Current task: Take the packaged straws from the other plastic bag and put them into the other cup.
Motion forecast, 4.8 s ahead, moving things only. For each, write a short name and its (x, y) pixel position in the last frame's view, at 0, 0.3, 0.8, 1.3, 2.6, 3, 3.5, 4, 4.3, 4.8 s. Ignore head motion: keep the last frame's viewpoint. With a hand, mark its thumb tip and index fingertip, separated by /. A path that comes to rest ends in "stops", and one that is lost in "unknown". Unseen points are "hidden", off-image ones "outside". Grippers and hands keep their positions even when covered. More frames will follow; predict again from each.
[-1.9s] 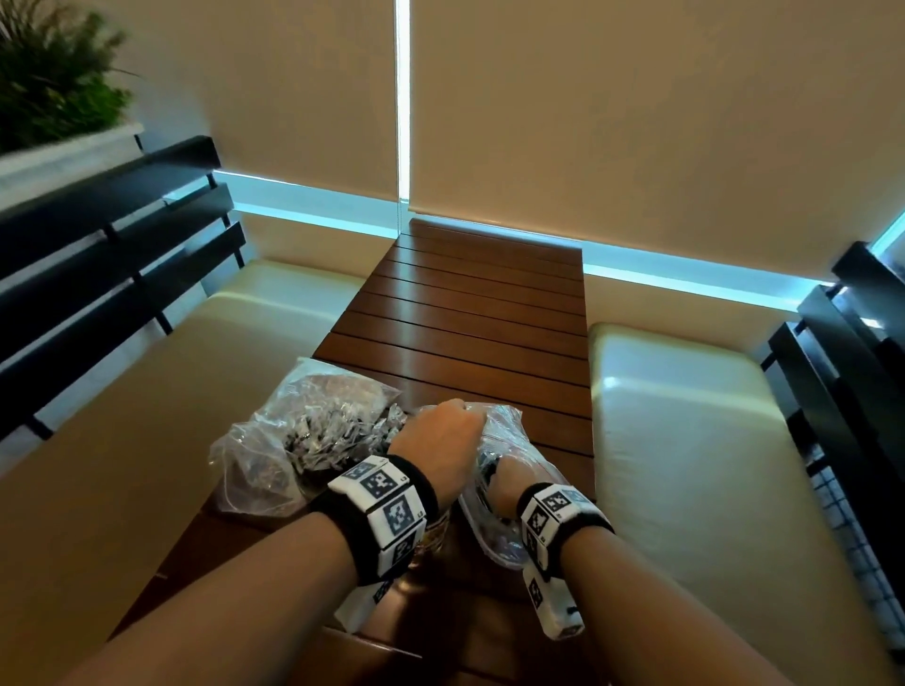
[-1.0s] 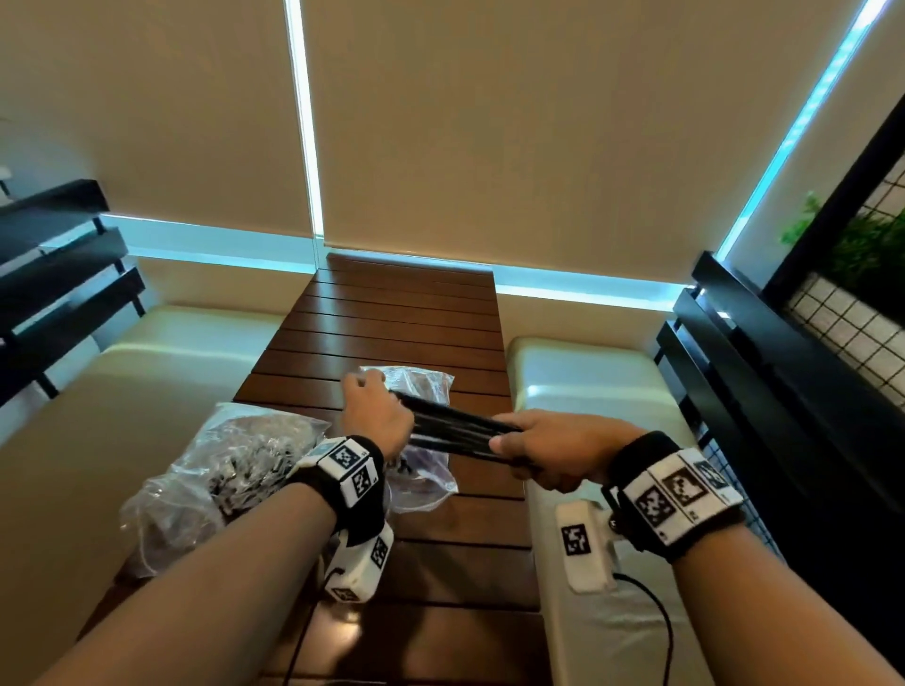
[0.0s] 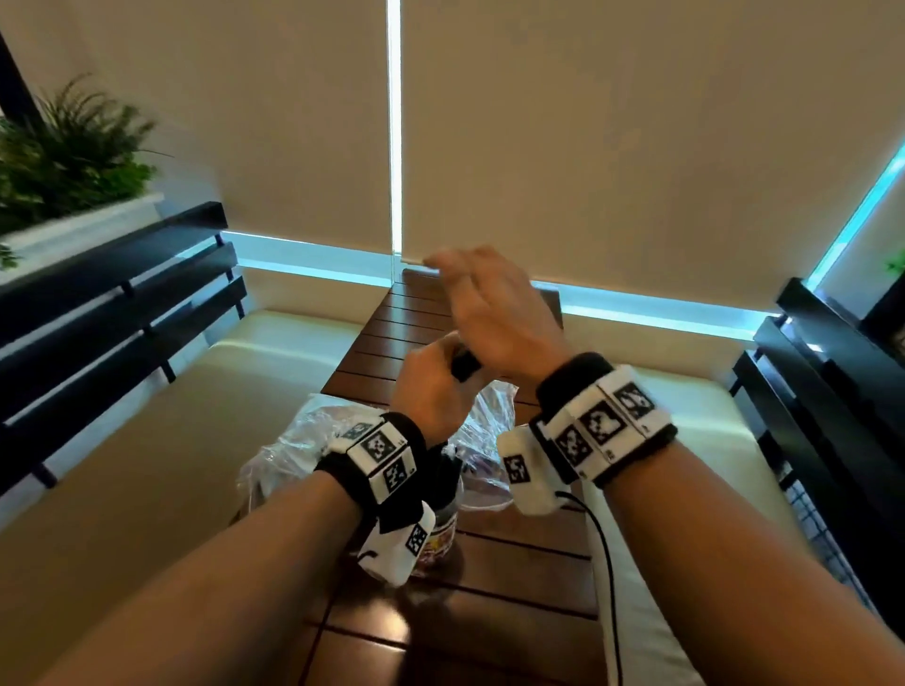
clear plastic straw bag: (485, 438) (485, 438) (485, 438) (485, 438) (485, 438) (485, 438) (490, 401) (530, 406) (507, 425) (506, 427)
bundle of wrapped black straws: (462, 368) (458, 352) (425, 398) (434, 450) hidden hidden hidden hidden hidden hidden
left hand: (494, 363)/(483, 369) (479, 346)/(489, 353) (470, 357)/(443, 384) (465, 431)/(448, 432) (456, 460)/(456, 427) (474, 450)/(466, 421) (479, 433)/(481, 430) (483, 424)/(490, 425) (491, 446)/(505, 440) (500, 457)/(504, 462)
right hand: (446, 248)/(432, 277) (455, 253)/(426, 266) (439, 489)/(461, 430) (407, 510)/(436, 470) (424, 520)/(445, 482) (486, 507)/(467, 468) (502, 427)/(491, 406) (508, 445)/(491, 447) (486, 478)/(500, 481) (494, 473)/(502, 470)

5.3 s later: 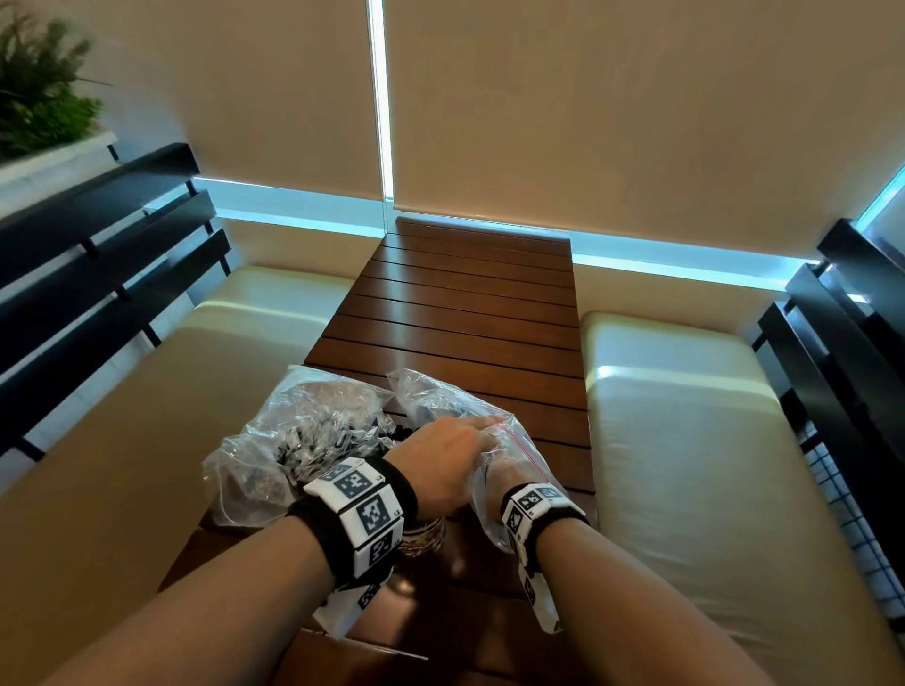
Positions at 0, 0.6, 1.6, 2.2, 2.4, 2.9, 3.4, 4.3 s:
clear plastic straw bag: (481, 431) (476, 416) (463, 473) stops
bundle of wrapped black straws: hidden (486, 432) (430, 354) (450, 373) (436, 377) (350, 384) (364, 384) (344, 371)
left hand: (475, 459)/(484, 467) (479, 448)/(490, 404) (488, 321)/(488, 348) (491, 380)/(477, 384) (466, 378)/(461, 387) (411, 349)/(368, 380) (413, 342)/(389, 370) (387, 312)/(367, 338)
right hand: (485, 496)/(487, 482) (502, 455)/(509, 438) (464, 440)/(472, 413) (400, 211)/(400, 263) (405, 241)/(383, 271) (417, 530)/(419, 521) (395, 504)/(415, 503) (396, 475)/(420, 486)

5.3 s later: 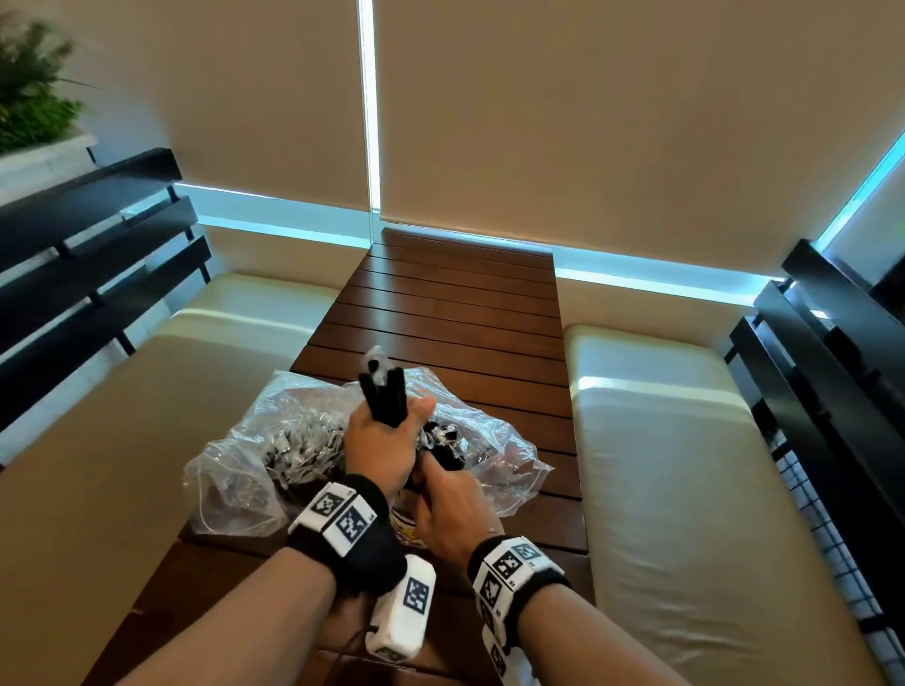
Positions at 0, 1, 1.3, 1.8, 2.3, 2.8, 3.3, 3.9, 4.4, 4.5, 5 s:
clear plastic straw bag: (481, 438) (481, 438) (485, 439) (489, 424) (532, 442) (530, 481) (522, 490) (535, 450) (517, 396) (500, 409) (500, 409)
bundle of wrapped black straws: hidden hidden hidden hidden hidden hidden (502, 485) (542, 469) (554, 477) (548, 467) (521, 366)
left hand: (433, 396)/(420, 408) (465, 429)/(452, 379) (454, 453)/(453, 409) (493, 457)/(469, 411) (504, 409)/(496, 415) (493, 445)/(489, 449) (492, 444)/(477, 446) (542, 437)/(528, 430) (532, 513)/(570, 423) (549, 520)/(560, 432) (574, 391)/(537, 403)
right hand: (411, 492)/(415, 479) (456, 492)/(464, 494) (500, 511)/(514, 518) (505, 399)/(487, 422) (528, 469)/(507, 466) (474, 493)/(498, 495) (514, 502)/(525, 494) (564, 468)/(566, 472) (559, 476)/(568, 498) (559, 470)/(570, 495) (560, 255)/(541, 289)

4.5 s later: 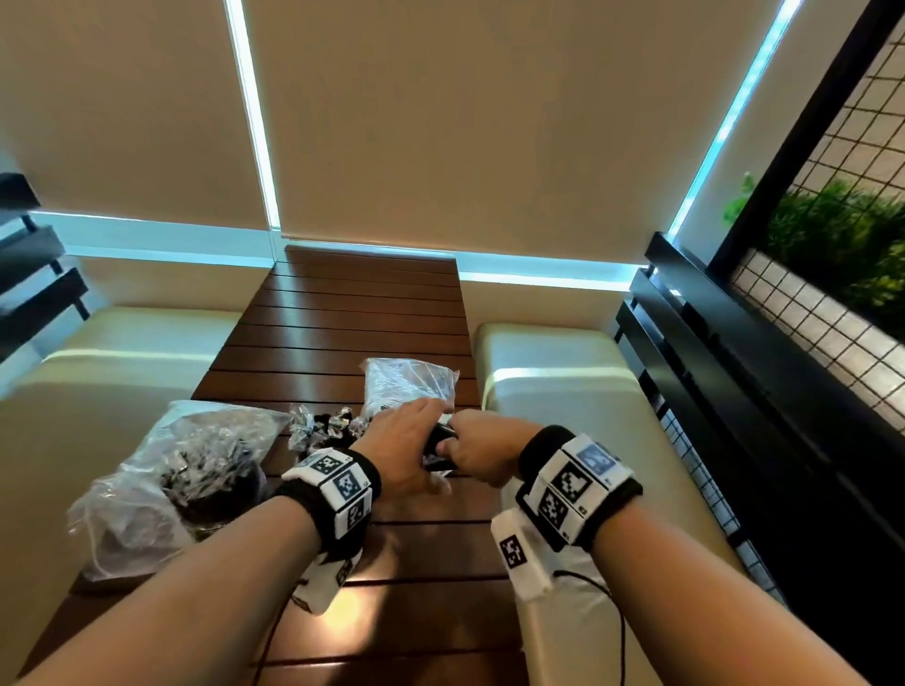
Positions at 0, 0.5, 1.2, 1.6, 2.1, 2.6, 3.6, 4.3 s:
bundle of wrapped black straws: (438, 443) (397, 355) (293, 370) (310, 400) (311, 394) (313, 400) (320, 386) hidden
left hand: (446, 489)/(451, 412) (442, 370)/(416, 386) (343, 350)/(320, 374) (353, 388)/(330, 412) (355, 383)/(333, 410) (357, 393)/(339, 417) (361, 399)/(336, 391) (345, 379)/(340, 351)
right hand: (443, 441)/(454, 461) (395, 255)/(395, 286) (342, 471)/(359, 401) (349, 476)/(351, 417) (321, 481)/(346, 421) (322, 458)/(338, 415) (303, 441)/(308, 416) (295, 462)/(309, 428)

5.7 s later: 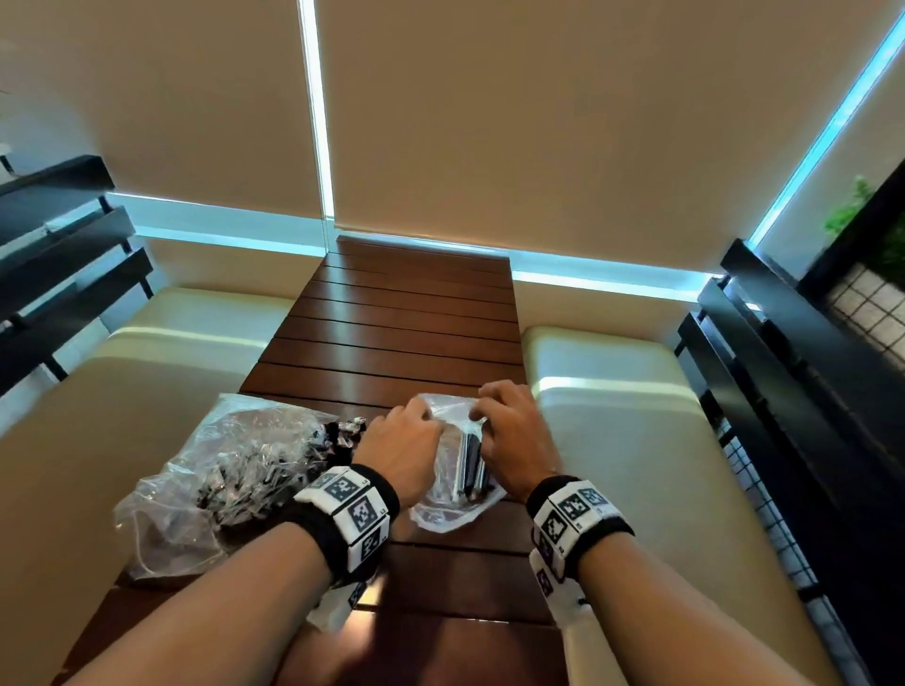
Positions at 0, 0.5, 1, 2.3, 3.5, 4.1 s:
clear plastic straw bag: (455, 464) (488, 465) (491, 490) (447, 416) stops
bundle of wrapped black straws: hidden hidden (476, 493) (402, 390) (278, 417) (311, 402)
left hand: (425, 446)/(444, 427) (443, 459)/(471, 437) (443, 462)/(465, 448) (442, 341)/(433, 372) (320, 355)/(294, 388) (344, 339)/(325, 365)
right hand: (483, 432)/(473, 424) (457, 497)/(466, 477) (484, 516)/(500, 497) (412, 465)/(406, 401) (312, 507)/(356, 443) (316, 512)/(355, 472)

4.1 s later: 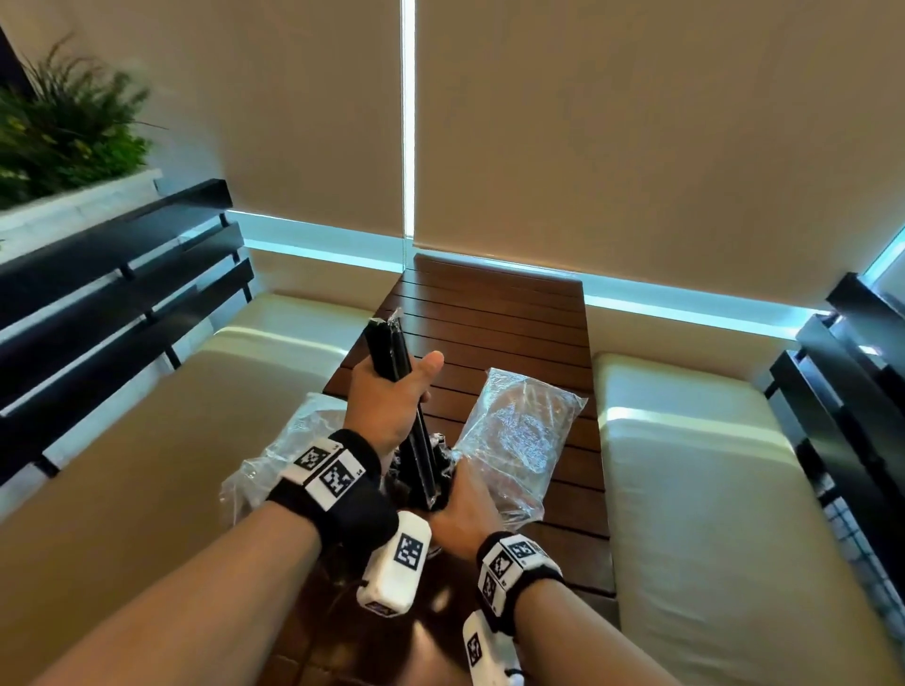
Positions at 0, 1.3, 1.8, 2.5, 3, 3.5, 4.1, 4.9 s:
bundle of wrapped black straws: (404, 407) (404, 413) (401, 414) (394, 405) (409, 409) (420, 429) hidden hidden
left hand: (438, 351)/(419, 374) (435, 361)/(417, 383) (436, 375)/(417, 401) (432, 373)/(410, 401) (438, 382)/(423, 385) (455, 426)/(419, 407) (466, 451)/(476, 442) (483, 511)/(393, 433)
right hand: (391, 513)/(426, 479) (435, 498)/(442, 474) (427, 521)/(434, 467) (394, 515)/(438, 435) (406, 505)/(439, 453) (395, 500)/(435, 437) (427, 504)/(468, 438) (453, 438)/(454, 409)

